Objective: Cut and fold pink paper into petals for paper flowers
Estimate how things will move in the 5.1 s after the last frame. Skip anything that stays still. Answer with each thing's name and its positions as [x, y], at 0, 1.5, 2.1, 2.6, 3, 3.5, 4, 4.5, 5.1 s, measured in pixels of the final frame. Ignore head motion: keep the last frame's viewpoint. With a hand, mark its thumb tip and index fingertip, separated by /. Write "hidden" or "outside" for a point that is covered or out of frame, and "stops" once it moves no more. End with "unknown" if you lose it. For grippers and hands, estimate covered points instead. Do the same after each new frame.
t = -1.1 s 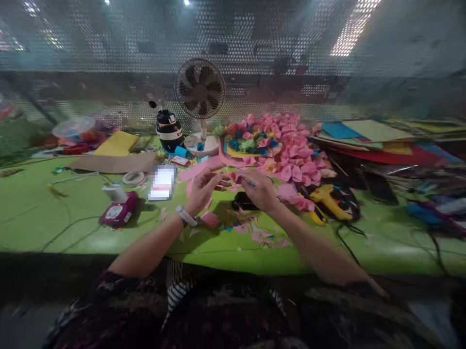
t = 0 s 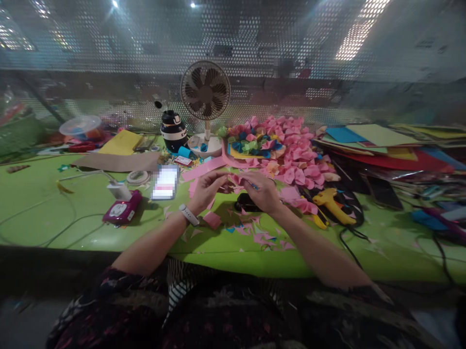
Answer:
left hand: [229, 176]/[230, 174] [228, 177]/[227, 175] [232, 182]/[233, 177] [227, 183]/[235, 177] [227, 185]/[236, 179] [228, 186]/[235, 186] [232, 185]/[231, 191] [227, 191]/[229, 186] [229, 188]/[237, 176]
right hand: [243, 180]/[234, 178] [247, 174]/[243, 173] [245, 179]/[241, 173] [242, 183]/[236, 178] [245, 184]/[234, 182] [243, 187]/[234, 185] [240, 187]/[235, 189] [236, 194]/[231, 197] [239, 189]/[236, 193]

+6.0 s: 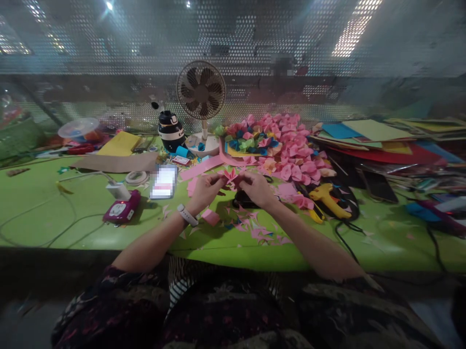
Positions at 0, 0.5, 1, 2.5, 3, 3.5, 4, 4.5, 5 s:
folded pink paper flower: [232, 178] [232, 177] [232, 180] [242, 178] stops
pink paper rectangle: [211, 217] [211, 217] [211, 217] [211, 217] [211, 217] [211, 217] [213, 211] [245, 172] [237, 177]
left hand: [230, 177]/[230, 182] [230, 177]/[229, 174] [231, 178]/[227, 177] [227, 178]/[224, 177] [215, 173]/[213, 172] [204, 188]/[202, 185] [216, 204]/[220, 205] [243, 182]/[250, 180] [245, 177]/[240, 179]
right hand: [240, 183]/[234, 184] [235, 182]/[235, 174] [238, 181]/[235, 178] [249, 175]/[248, 173] [260, 185]/[259, 185] [262, 180]/[263, 181] [260, 174]/[264, 177] [252, 171]/[251, 174] [259, 183]/[267, 186]

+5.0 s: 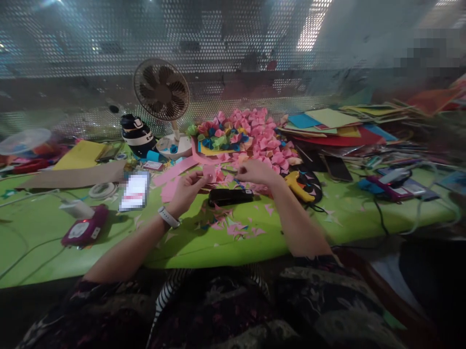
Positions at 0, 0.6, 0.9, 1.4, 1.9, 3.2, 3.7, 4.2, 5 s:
black-handled scissors: [233, 173] [238, 174] [241, 175] [225, 171] [216, 178] [214, 176] [214, 176] [215, 176] [215, 185]
pink paper rectangle: [207, 176] [202, 177] [202, 178] [193, 173] [191, 172] [192, 170] [192, 170] [194, 170] [197, 176]
left hand: [213, 176]/[212, 178] [209, 175]/[204, 177] [207, 173]/[200, 175] [197, 166]/[195, 171] [195, 163]/[191, 168] [195, 163]/[191, 170] [194, 162]/[191, 169] [196, 166]/[194, 171] [194, 168]/[199, 166]
right hand: [232, 179]/[240, 181] [244, 179]/[245, 174] [250, 180]/[252, 177] [216, 176]/[227, 174] [211, 187]/[220, 184] [210, 185]/[219, 183] [209, 184]/[219, 184] [208, 183]/[218, 184] [208, 190]/[224, 193]

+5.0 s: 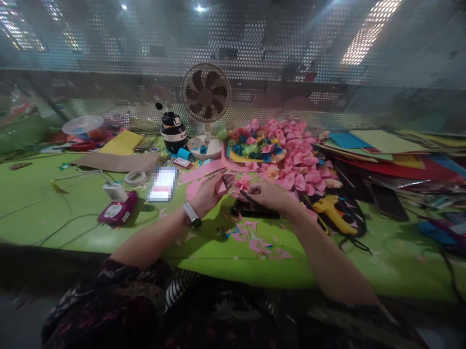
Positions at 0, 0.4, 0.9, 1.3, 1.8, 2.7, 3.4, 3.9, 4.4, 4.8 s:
black-handled scissors: [244, 194] [270, 176] [275, 186] [278, 191] stops
pink paper rectangle: [226, 181] [224, 182] [222, 215] stops
small pink paper piece: hidden hidden [230, 180] [232, 178] [242, 181] [242, 184] [241, 182] [230, 180] [242, 185] [244, 184]
thin blue-handled craft tool: hidden [264, 193] [264, 193] [264, 193] hidden hidden hidden [263, 188] [266, 175] [261, 181]
left hand: [223, 172]/[229, 171] [227, 171]/[227, 175] [235, 178]/[234, 178] [236, 177]/[235, 175] [239, 180]/[239, 177] [239, 182]/[239, 179] [240, 182]/[236, 183] [237, 179]/[234, 178] [244, 186]/[241, 187] [247, 190]/[245, 191]
right hand: [236, 197]/[251, 203] [261, 181]/[270, 187] [275, 188]/[282, 186] [277, 186]/[277, 186] [252, 182]/[245, 181] [245, 188]/[239, 186] [249, 179]/[242, 177] [266, 196]/[267, 195] [252, 179]/[251, 175] [242, 179]/[244, 183]

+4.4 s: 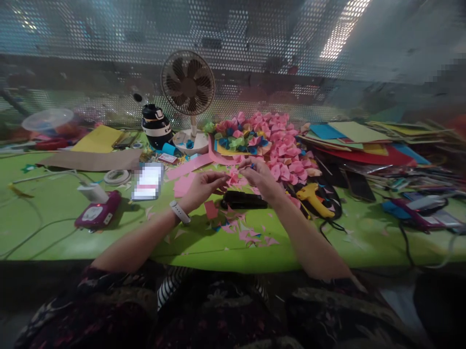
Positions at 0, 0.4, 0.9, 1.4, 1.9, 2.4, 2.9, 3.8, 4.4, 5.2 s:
small pink paper piece: [229, 177] [232, 177] [233, 176] [227, 174] [229, 174] [229, 175] [219, 169] [222, 172] stops
thin blue-handled craft tool: [252, 167] [247, 173] [255, 168] hidden hidden hidden [225, 178] hidden hidden hidden
left hand: [231, 178]/[229, 180] [234, 183]/[233, 184] [233, 183]/[233, 182] [225, 173]/[225, 175] [228, 177]/[228, 178] [227, 177]/[228, 178] [220, 168]/[217, 175] [222, 171]/[220, 175] [221, 170]/[221, 171] [223, 172]/[218, 177]
right hand: [239, 171]/[238, 168] [229, 172]/[232, 176] [235, 165]/[240, 170] [236, 172]/[234, 181] [233, 174]/[233, 184] [231, 176]/[235, 187] [223, 181]/[223, 179] [223, 181]/[223, 185] [224, 178]/[223, 184] [222, 182]/[221, 178]

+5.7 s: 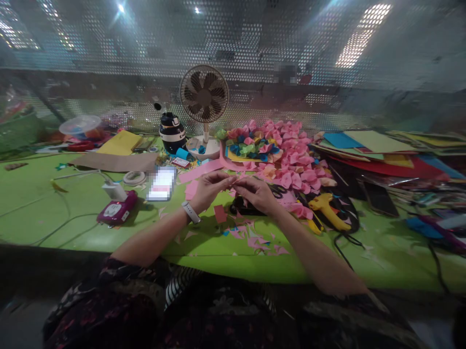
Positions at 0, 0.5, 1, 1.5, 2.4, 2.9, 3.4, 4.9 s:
small pink paper piece: [235, 179] [219, 167] [229, 176] [231, 178] [235, 176] [235, 178] stops
left hand: [236, 179]/[232, 181] [224, 166]/[220, 173] [231, 175]/[226, 185] [230, 173]/[231, 182] [234, 177]/[234, 177] [234, 178]/[233, 178] stops
right hand: [233, 188]/[232, 190] [235, 188]/[238, 191] [239, 183]/[236, 184] [234, 188]/[238, 191] [241, 179]/[241, 189] [237, 182]/[239, 192] [237, 184]/[242, 196] [235, 188]/[233, 187]

